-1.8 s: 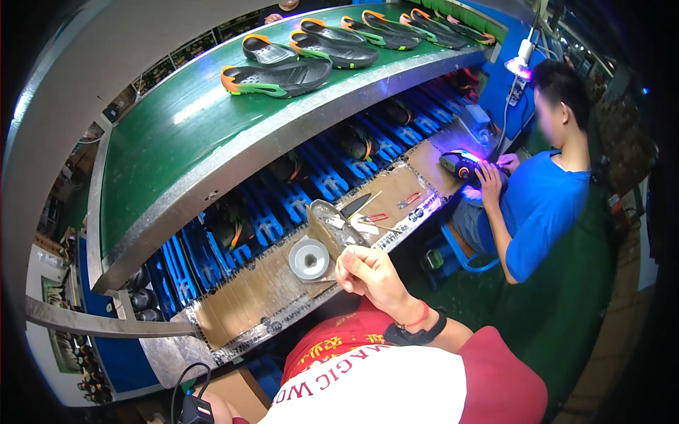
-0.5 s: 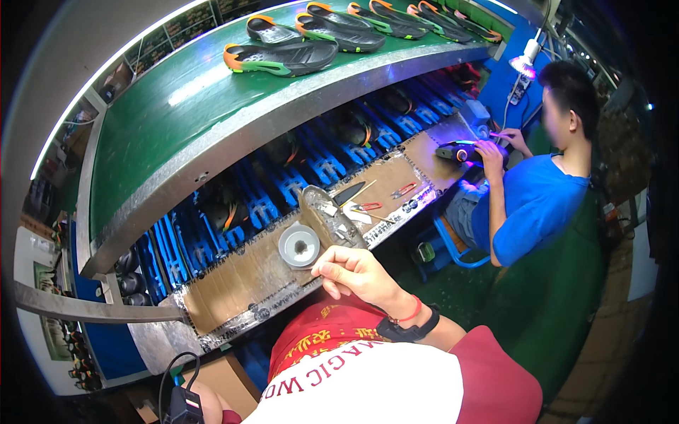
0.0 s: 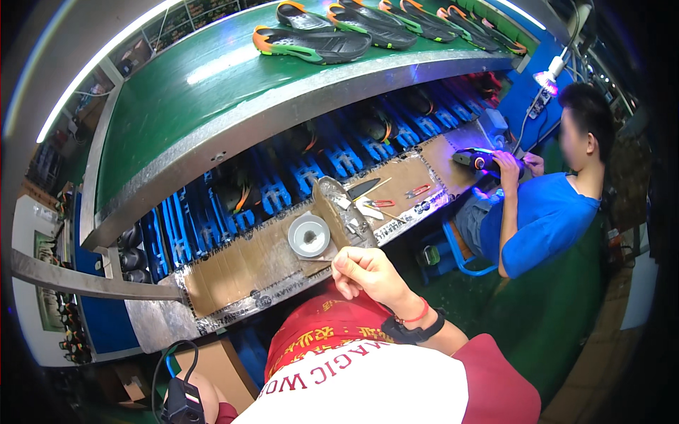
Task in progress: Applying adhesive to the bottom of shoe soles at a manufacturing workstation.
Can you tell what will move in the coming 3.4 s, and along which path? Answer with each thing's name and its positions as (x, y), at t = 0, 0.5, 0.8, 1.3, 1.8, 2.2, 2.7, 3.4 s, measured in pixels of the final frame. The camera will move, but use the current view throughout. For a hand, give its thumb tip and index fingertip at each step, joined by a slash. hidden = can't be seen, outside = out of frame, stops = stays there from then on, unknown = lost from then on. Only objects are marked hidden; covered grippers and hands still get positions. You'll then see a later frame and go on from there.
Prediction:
right hand: (338, 261)/(337, 280) (397, 218)/(330, 222) (395, 219)/(330, 227) (405, 220)/(336, 225) (400, 233)/(368, 300) (387, 309)/(334, 332) (353, 336)/(324, 331) (399, 229)/(354, 219)

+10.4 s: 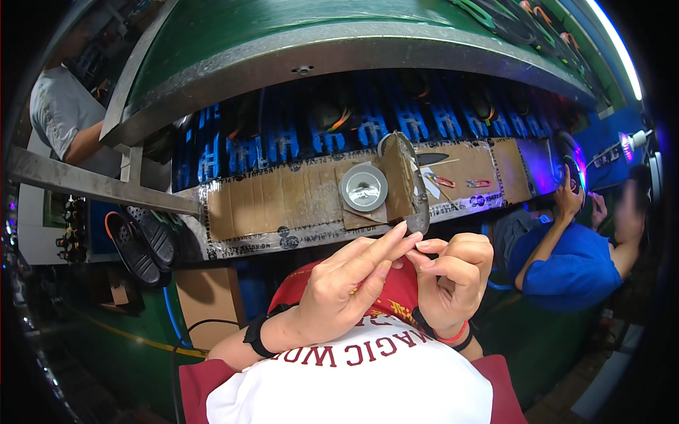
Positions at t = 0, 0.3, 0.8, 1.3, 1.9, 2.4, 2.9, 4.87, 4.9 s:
left hand: (389, 265)/(402, 220) (385, 264)/(399, 221) (388, 268)/(402, 224) (384, 269)/(401, 226) (383, 267)/(398, 225) (378, 264)/(392, 220) (381, 266)/(398, 223) (375, 262)/(385, 220) (374, 262)/(385, 220)
right hand: (415, 247)/(428, 258) (408, 251)/(424, 261) (411, 254)/(427, 263) (413, 254)/(428, 266) (409, 253)/(428, 265) (408, 255)/(433, 264) (410, 253)/(430, 263) (399, 261)/(419, 287) (402, 261)/(422, 287)

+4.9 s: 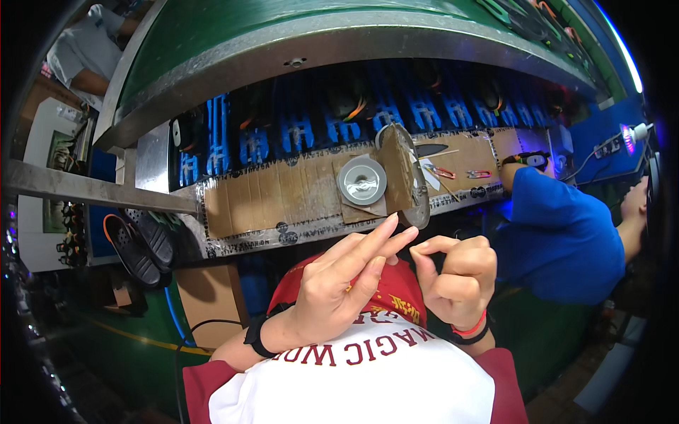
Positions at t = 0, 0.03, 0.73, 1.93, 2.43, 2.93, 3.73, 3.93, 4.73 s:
left hand: (383, 259)/(392, 213) (383, 259)/(392, 214) (384, 266)/(396, 221) (379, 267)/(392, 219) (368, 260)/(379, 214) stops
right hand: (408, 257)/(431, 284) (410, 256)/(434, 284) (406, 264)/(424, 278) (403, 255)/(426, 282) (404, 276)/(419, 280) (398, 263)/(416, 288) (402, 254)/(422, 282) (401, 258)/(417, 279) (398, 256)/(418, 284)

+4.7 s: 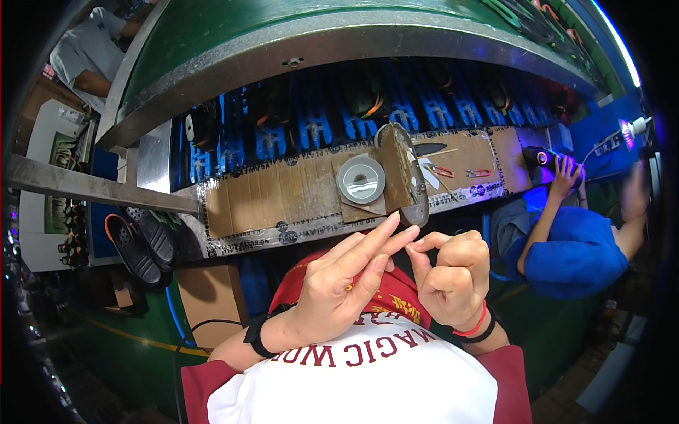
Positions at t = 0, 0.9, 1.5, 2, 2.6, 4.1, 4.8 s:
right hand: (408, 251)/(430, 278) (409, 250)/(432, 277) (411, 252)/(425, 271) (413, 251)/(425, 269) (411, 250)/(425, 269) (412, 250)/(443, 265) (417, 254)/(444, 275)

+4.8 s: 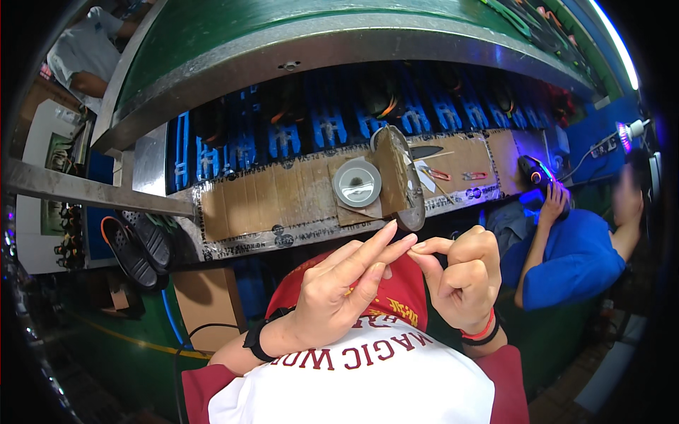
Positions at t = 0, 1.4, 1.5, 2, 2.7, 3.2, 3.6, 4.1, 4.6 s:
right hand: (415, 258)/(442, 280) (414, 258)/(439, 279) (416, 256)/(442, 278) (410, 261)/(431, 286) (400, 270)/(422, 281) (410, 259)/(434, 280) (403, 262)/(429, 277) (411, 259)/(437, 281) (404, 250)/(432, 272)

